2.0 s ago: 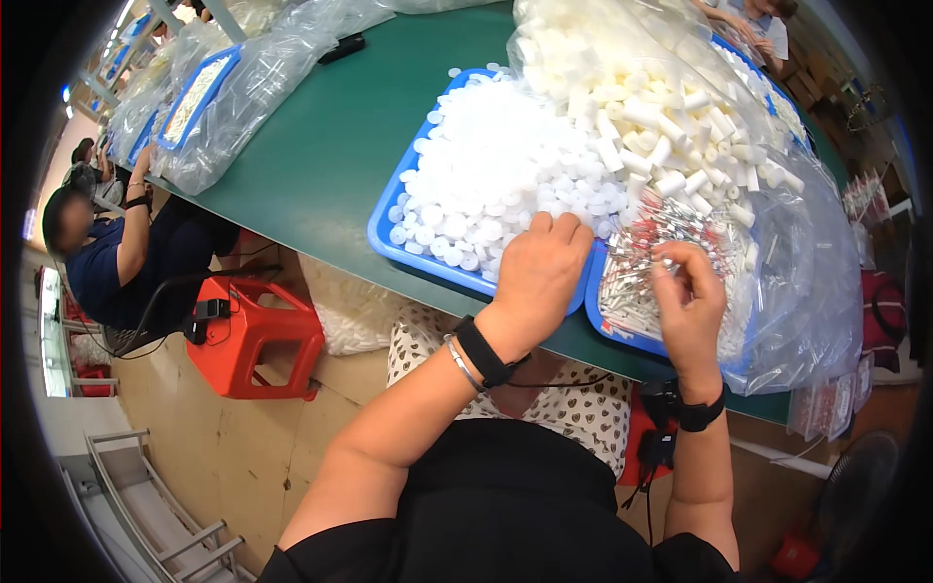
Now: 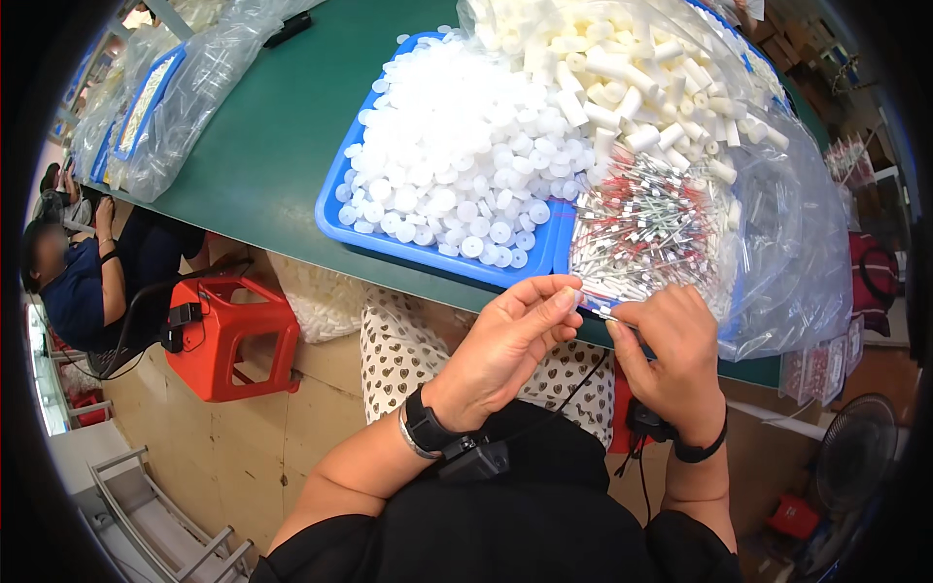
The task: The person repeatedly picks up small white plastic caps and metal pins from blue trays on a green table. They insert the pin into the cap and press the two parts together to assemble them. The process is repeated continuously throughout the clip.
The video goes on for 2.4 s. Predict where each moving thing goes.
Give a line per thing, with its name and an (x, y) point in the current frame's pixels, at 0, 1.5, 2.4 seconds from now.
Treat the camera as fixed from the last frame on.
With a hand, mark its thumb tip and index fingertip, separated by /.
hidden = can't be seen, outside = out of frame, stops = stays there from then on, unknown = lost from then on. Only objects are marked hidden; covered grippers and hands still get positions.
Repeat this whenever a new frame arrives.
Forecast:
round white plastic cap: (574, 297) (564, 300) (562, 281)
metal pin with white tip: (599, 309) (590, 327) (596, 292)
left hand: (561, 291)/(576, 281) (545, 285)/(573, 287) (543, 267)/(570, 265)
right hand: (619, 325)/(626, 321) (646, 296)/(647, 297) (634, 306)/(639, 296)

